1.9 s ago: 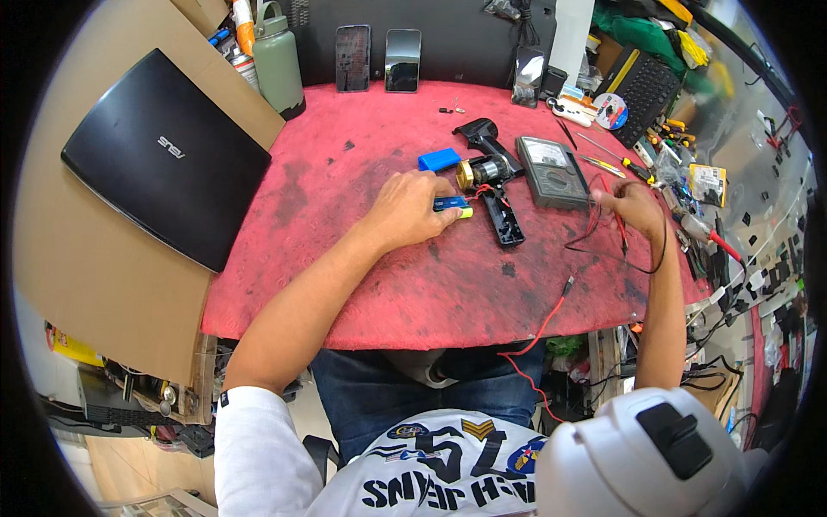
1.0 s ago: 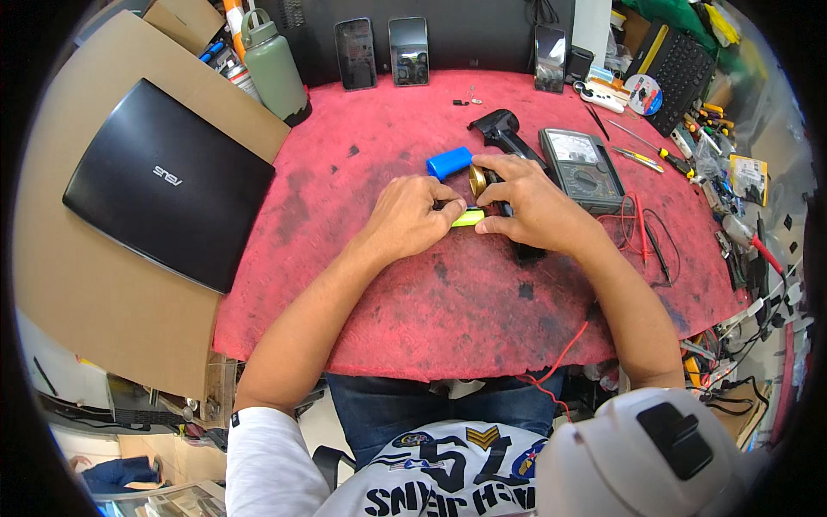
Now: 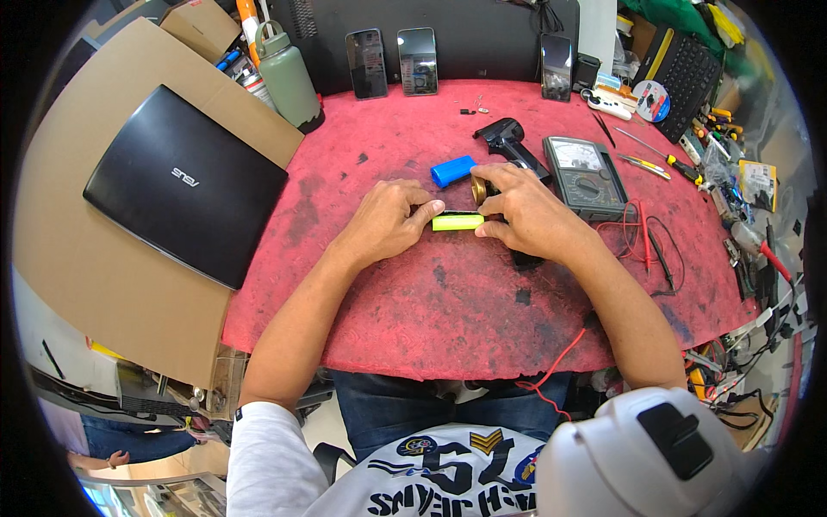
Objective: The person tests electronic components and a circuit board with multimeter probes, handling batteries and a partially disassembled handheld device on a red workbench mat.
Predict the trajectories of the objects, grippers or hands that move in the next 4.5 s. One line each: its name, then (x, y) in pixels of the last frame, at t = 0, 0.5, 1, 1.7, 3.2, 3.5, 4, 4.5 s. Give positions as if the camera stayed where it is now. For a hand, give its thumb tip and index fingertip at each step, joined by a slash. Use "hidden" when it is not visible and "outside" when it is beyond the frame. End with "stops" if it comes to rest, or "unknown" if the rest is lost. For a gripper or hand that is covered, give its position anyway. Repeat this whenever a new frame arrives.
left hand: (438, 205)/(422, 210) (437, 204)/(424, 207) (431, 210)/(432, 209) (440, 214)/(434, 209) (431, 192)/(418, 207) (428, 198)/(420, 212) (437, 247)/(436, 217) (430, 244)/(433, 217)

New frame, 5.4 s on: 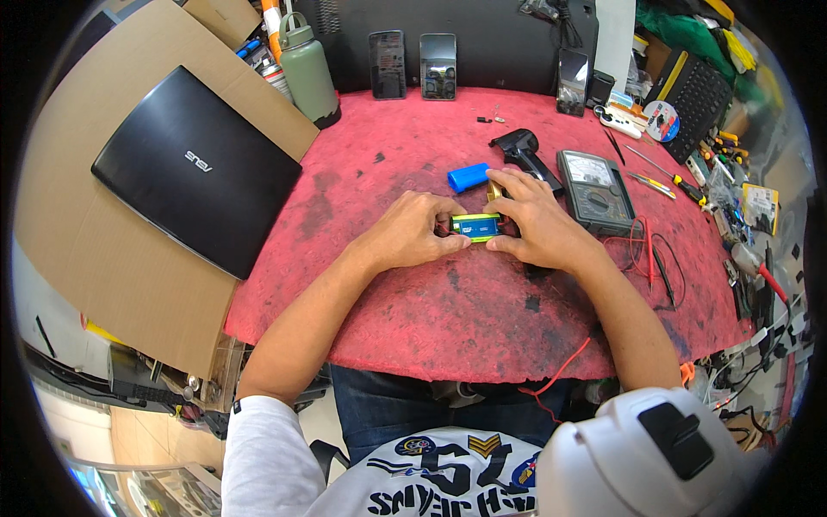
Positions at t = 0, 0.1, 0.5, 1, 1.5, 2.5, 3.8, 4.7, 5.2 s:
left hand: (461, 247)/(461, 220) (460, 246)/(461, 220) (459, 247)/(454, 221) (457, 248)/(456, 225) (435, 250)/(455, 213) (464, 237)/(462, 214) (448, 220)/(449, 215) stops
right hand: (496, 245)/(491, 214) (503, 242)/(494, 211) (542, 192)/(538, 180) (505, 233)/(497, 208) (500, 236)/(495, 218) (498, 215)/(499, 213) (493, 238)/(493, 219) (493, 245)/(494, 223) (492, 245)/(494, 221)

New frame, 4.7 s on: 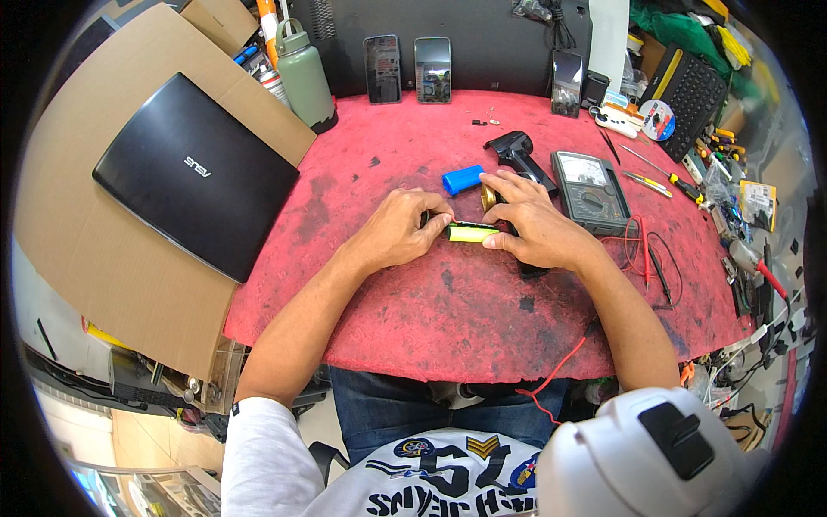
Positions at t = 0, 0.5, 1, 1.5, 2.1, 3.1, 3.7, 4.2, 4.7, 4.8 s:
left hand: (445, 220)/(446, 215) (445, 218)/(445, 215) (447, 217)/(446, 213) (453, 235)/(452, 222) (439, 222)/(439, 211) (471, 240)/(469, 221) (479, 243)/(472, 221) (481, 251)/(474, 224) (478, 256)/(474, 226) (477, 257)/(473, 226)
right hand: (487, 247)/(488, 224) (487, 246)/(488, 223) (488, 246)/(490, 223) (491, 248)/(494, 223) (455, 231)/(458, 213) (500, 240)/(491, 221) (532, 193)/(527, 178) (532, 206)/(537, 201) (533, 204)/(529, 200) (530, 209)/(525, 203)

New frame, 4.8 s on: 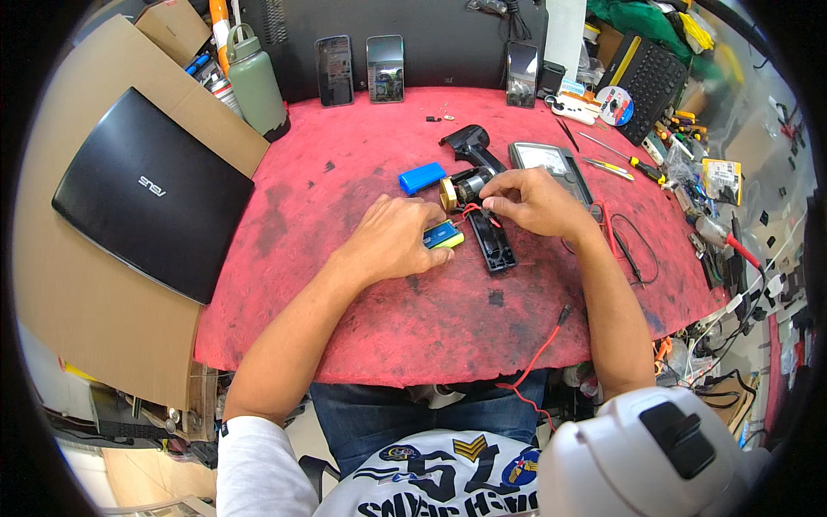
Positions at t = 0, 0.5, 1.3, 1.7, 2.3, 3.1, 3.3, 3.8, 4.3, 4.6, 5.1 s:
left hand: (440, 256)/(433, 224) (441, 257)/(436, 225) (468, 227)/(471, 203) (457, 215)/(460, 205) (459, 208)/(460, 202) (461, 212)/(467, 203) (463, 213)/(468, 202) (456, 211)/(474, 203) (471, 201)/(474, 198) (471, 199)/(472, 193) (471, 209)/(468, 204)

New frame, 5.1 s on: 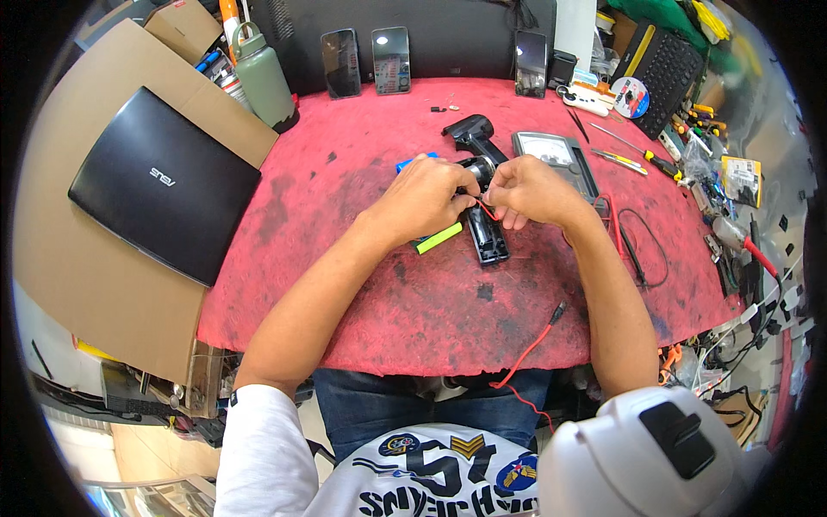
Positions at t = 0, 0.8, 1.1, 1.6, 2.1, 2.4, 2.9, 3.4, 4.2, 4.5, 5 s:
yellow-green battery pack with blue board: (438, 237) (438, 237) (438, 237) (438, 237) (440, 231) (445, 228) (447, 214) (448, 220) (447, 231) stops
small green circuit board: hidden hidden (388, 248) (388, 248) (388, 248) hidden hidden hidden (400, 261) (395, 256) (395, 256)
left hand: (468, 200)/(466, 194) (470, 196)/(474, 193) (457, 187)/(464, 181) (459, 192)/(467, 187) (440, 234)/(418, 216) (434, 245)/(417, 223) (438, 229)/(422, 211) (437, 236)/(421, 216) (454, 243)/(433, 225) (410, 155)/(399, 143) (414, 163)/(408, 151)
right hand: (488, 197)/(491, 201) (496, 199)/(497, 201) (499, 198)/(500, 202) (496, 201)/(495, 201) (487, 208)/(486, 193) (486, 202)/(480, 185) (495, 189)/(491, 184) (486, 198)/(488, 197) (486, 192)/(496, 194) (487, 180)/(488, 169) (473, 243)/(443, 212)

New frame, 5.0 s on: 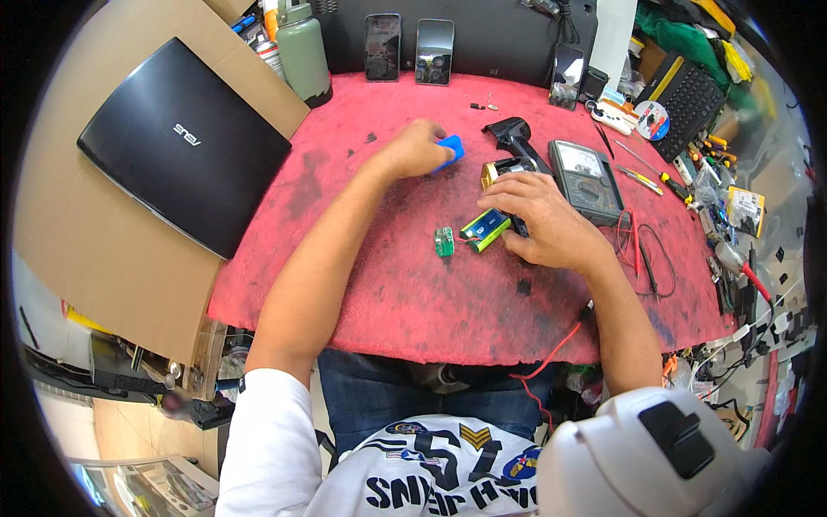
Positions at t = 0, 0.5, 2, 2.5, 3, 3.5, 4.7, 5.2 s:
yellow-green battery pack with blue board: (486, 229) (486, 232) (504, 204) (505, 191) (497, 200) (492, 213) (500, 207) (488, 217)
blue battery pack: (448, 151) (449, 167) (463, 216) (483, 226) (487, 221) (478, 229) (445, 178) (463, 190)
small green circuit board: (445, 242) (445, 242) (511, 235) (501, 194) (466, 212) (459, 243) (473, 236) (457, 253)
left hand: (455, 155)/(446, 142) (455, 165)/(470, 145) (461, 223)/(482, 202) (490, 214)/(501, 211) (483, 190)/(498, 203) (488, 194)/(499, 205) (460, 182)/(458, 177) (491, 204)/(480, 177)
right hand: (511, 239)/(487, 206) (499, 248)/(472, 216) (501, 217)/(506, 193) (501, 209)/(496, 182) (497, 217)/(486, 188) (503, 228)/(493, 200) (505, 228)/(499, 205) (531, 205)/(520, 181)

